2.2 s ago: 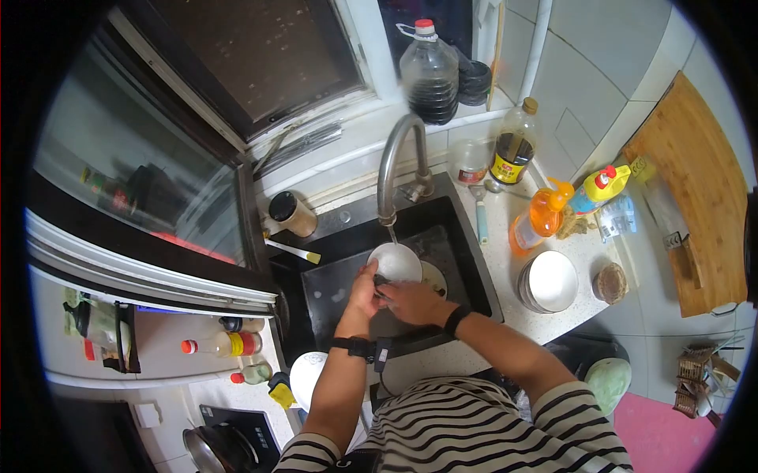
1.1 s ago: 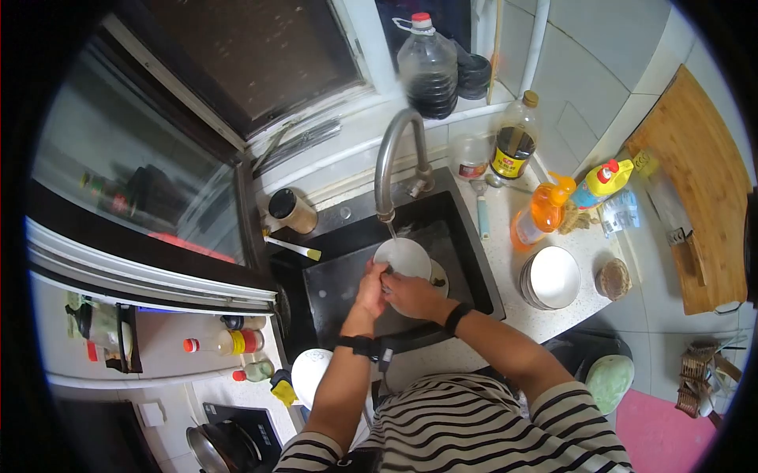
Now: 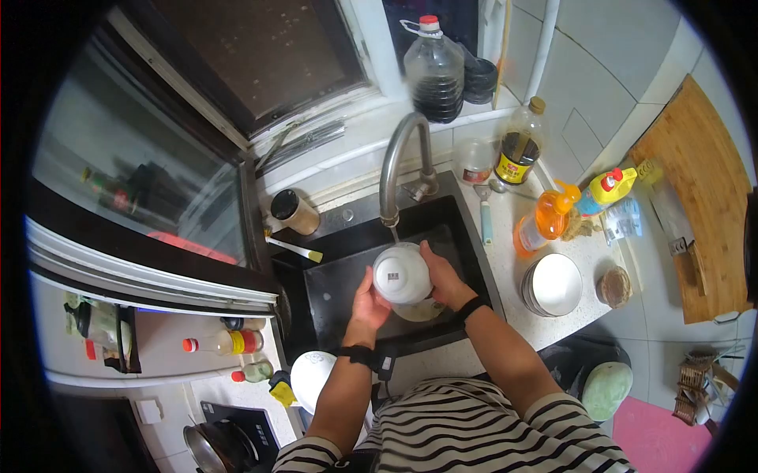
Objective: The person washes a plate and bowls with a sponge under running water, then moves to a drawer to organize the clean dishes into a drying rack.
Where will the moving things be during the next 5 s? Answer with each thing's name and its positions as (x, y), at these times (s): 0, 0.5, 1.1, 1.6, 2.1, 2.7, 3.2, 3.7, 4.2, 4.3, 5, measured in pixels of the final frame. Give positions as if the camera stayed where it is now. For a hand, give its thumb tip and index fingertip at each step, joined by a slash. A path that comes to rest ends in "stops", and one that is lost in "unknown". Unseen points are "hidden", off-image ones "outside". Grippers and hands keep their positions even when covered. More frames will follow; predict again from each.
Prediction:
small white bowl: (402, 273) (399, 271) (393, 255) (399, 251) (397, 269) (382, 264) (378, 272) (359, 284) (465, 288) (502, 285) (561, 283)
dark gray scouring pad: (406, 261) (410, 235) (424, 277) (420, 272) (390, 293) (474, 287) (474, 295) (468, 302) hidden hidden hidden
left hand: (366, 267)/(387, 263) (390, 271)/(396, 263) (374, 262)/(380, 250) (385, 274)/(398, 270) (381, 272)/(389, 269) (371, 273)/(378, 268) (372, 279)/(351, 259) (349, 295)/(325, 274) (447, 268)/(431, 263) (487, 265)/(483, 264) (557, 264)/(547, 261)
right hand: (424, 243)/(405, 256) (408, 242)/(413, 245) (421, 239)/(406, 246) (414, 239)/(405, 238) (393, 306)/(393, 289) (465, 293)/(473, 282) (464, 301)/(473, 287) (460, 309)/(468, 295) (461, 325)/(466, 308) (463, 323)/(470, 305) (477, 323)/(477, 306)

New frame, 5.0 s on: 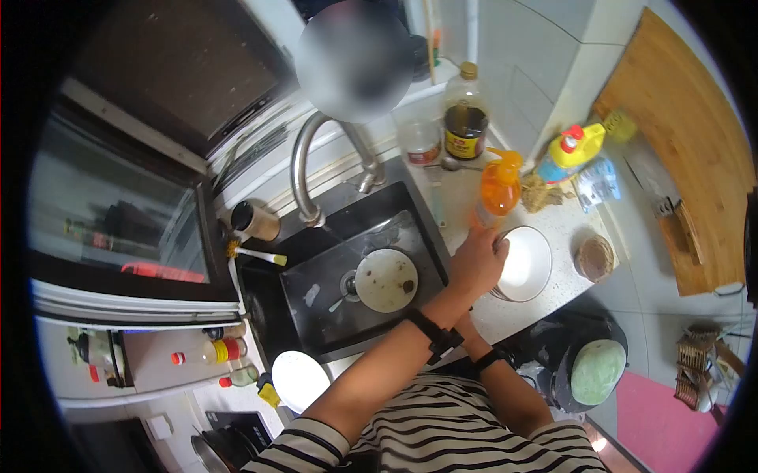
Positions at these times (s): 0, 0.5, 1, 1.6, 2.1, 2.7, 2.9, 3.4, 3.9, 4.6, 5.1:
dark gray scouring pad: hidden (442, 289) (441, 291) (438, 289) (431, 284) (330, 290) (351, 287) (359, 278) (364, 273) (362, 244) (366, 297)
white shallow plate: (386, 280) (386, 280) (386, 280) (386, 283) (364, 283) (348, 256) (337, 264) (330, 264) (331, 271) (357, 287) (347, 274)
left hand: (506, 243)/(497, 240) (386, 277)/(386, 282) (364, 289)/(358, 282) (358, 292)/(352, 286) (350, 297)/(352, 294) (338, 290)/(338, 279) (327, 296)/(328, 286) (325, 294)/(323, 280) (322, 299)/(323, 286) (336, 307)/(341, 293) (330, 300)/(335, 288)
right hand: (434, 312)/(435, 294) (429, 291)/(437, 285) (427, 294)/(437, 289) (426, 291)/(435, 286) (420, 284)/(425, 281) (337, 298)/(335, 283) (364, 302)/(358, 292) (378, 294)/(363, 283) (382, 290)/(367, 280) (365, 278)/(355, 261) (374, 307)/(371, 295)

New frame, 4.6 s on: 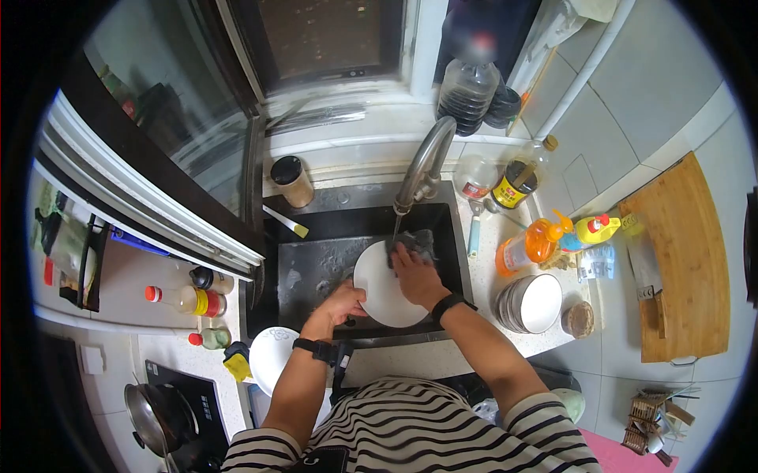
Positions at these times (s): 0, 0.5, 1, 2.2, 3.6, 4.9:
dark gray scouring pad: (410, 246) (396, 296) (391, 280) (415, 253) (409, 292) (395, 260)
white shallow plate: (393, 284) (385, 268) (390, 276) (393, 283) (386, 259) (403, 309)
left hand: (366, 297)/(370, 284) (358, 288)/(361, 278) (363, 296)/(364, 285) (365, 300)/(367, 290) (374, 287)/(377, 276) (368, 312)/(377, 301)
right hand: (402, 277)/(396, 259) (403, 308)/(400, 295) (400, 305)/(392, 285) (420, 265)/(416, 252) (406, 282)/(406, 286) (393, 277)/(393, 256)

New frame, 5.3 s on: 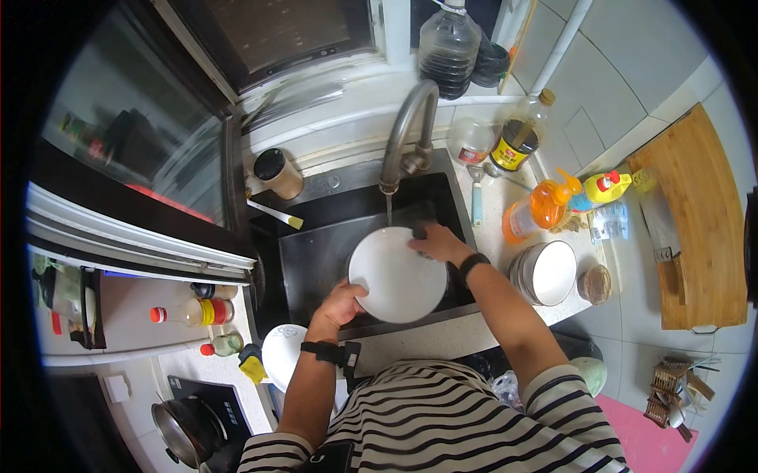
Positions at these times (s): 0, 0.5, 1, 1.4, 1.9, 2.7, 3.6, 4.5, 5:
dark gray scouring pad: (420, 233) (438, 234) (442, 223) (443, 226) (418, 251) (372, 261) (394, 199) (400, 195) (432, 213)
white shallow plate: (398, 274) (393, 248) (394, 242) (399, 248) (384, 256) (383, 242) (393, 256) (383, 245) (390, 255)
left hand: (365, 290)/(369, 276) (369, 268)/(375, 266) (350, 251)/(370, 251) (362, 254)/(375, 259) (352, 247)/(372, 247) (361, 260)/(355, 245) (387, 273)/(389, 249) (367, 268)/(365, 245) (368, 265)/(371, 250)
right hand: (412, 246)/(420, 234) (430, 248)/(435, 239) (434, 237)/(435, 228) (436, 240)/(437, 231) (438, 259)/(422, 241) (370, 282)/(374, 251) (384, 213)/(386, 197) (395, 206)/(396, 196) (423, 208)/(417, 216)

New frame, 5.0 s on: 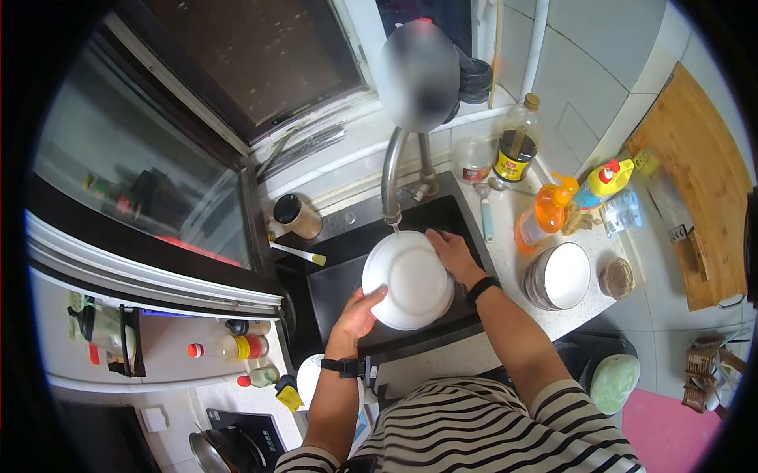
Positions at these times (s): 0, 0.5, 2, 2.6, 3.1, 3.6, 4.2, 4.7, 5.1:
dark gray scouring pad: (441, 235) (398, 250) (394, 245) (436, 284) (436, 225) (407, 234) (388, 274) (434, 234) (449, 235)
white shallow plate: (405, 280) (407, 264) (404, 269) (391, 271) (411, 280) (399, 274) (388, 270) (392, 269) (413, 260)
left hand: (384, 292)/(386, 277) (391, 294)/(389, 278) (389, 293)/(388, 282) (375, 299)/(372, 280) (391, 299)/(393, 285) (378, 296)/(377, 281) (345, 296)/(358, 277) (351, 281)/(367, 268) (380, 277)/(391, 274)
right hand: (431, 232)/(428, 240) (376, 290)/(366, 266) (362, 289)/(361, 273) (437, 243)/(425, 257) (432, 226)/(434, 235) (374, 266)/(370, 242) (363, 314)/(352, 289) (422, 235)/(423, 238) (436, 238)/(431, 239)

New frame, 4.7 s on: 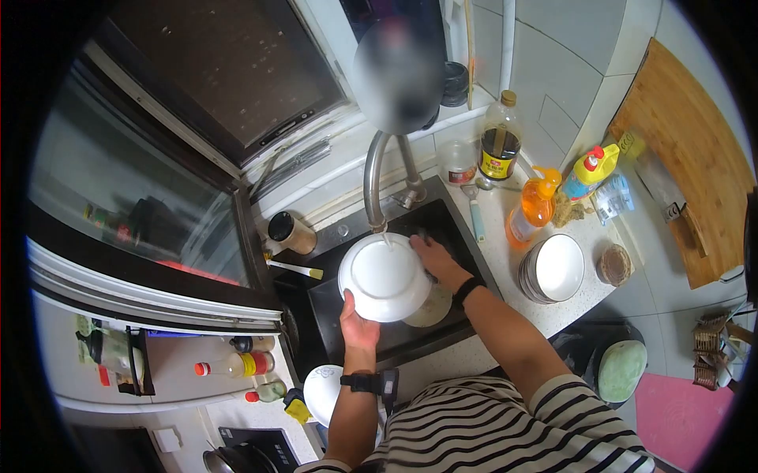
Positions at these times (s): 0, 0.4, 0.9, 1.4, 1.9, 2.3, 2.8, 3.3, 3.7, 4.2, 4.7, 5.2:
dark gray scouring pad: (424, 239) (438, 239) (403, 278) (429, 287) (473, 267) (481, 286) (461, 286) (458, 288) (459, 289) (448, 279) (460, 291) (476, 297)
white shallow plate: (385, 277) (403, 267) (391, 272) (392, 274) (400, 273) (374, 305) (330, 377) (331, 398) (338, 398) (330, 394) stops
left hand: (345, 292)/(360, 277) (375, 285)/(386, 282) (360, 269)/(386, 271) (378, 303)/(379, 294) (382, 296)/(384, 290) (350, 319)/(338, 303) (309, 395)/(302, 387) (316, 417)/(310, 413) (322, 421)/(315, 420) (329, 385)/(320, 377) (383, 292)/(387, 294) (404, 308)/(403, 312)
right hand: (411, 241)/(414, 244) (424, 243)/(421, 244) (407, 291)/(404, 274) (434, 291)/(425, 281) (464, 269)/(466, 264) (470, 281)/(470, 278) (451, 282)/(452, 278) (448, 283)/(449, 280) (449, 286)/(450, 284) (437, 272)/(438, 272) (450, 282)/(451, 282) (468, 288)/(469, 287)

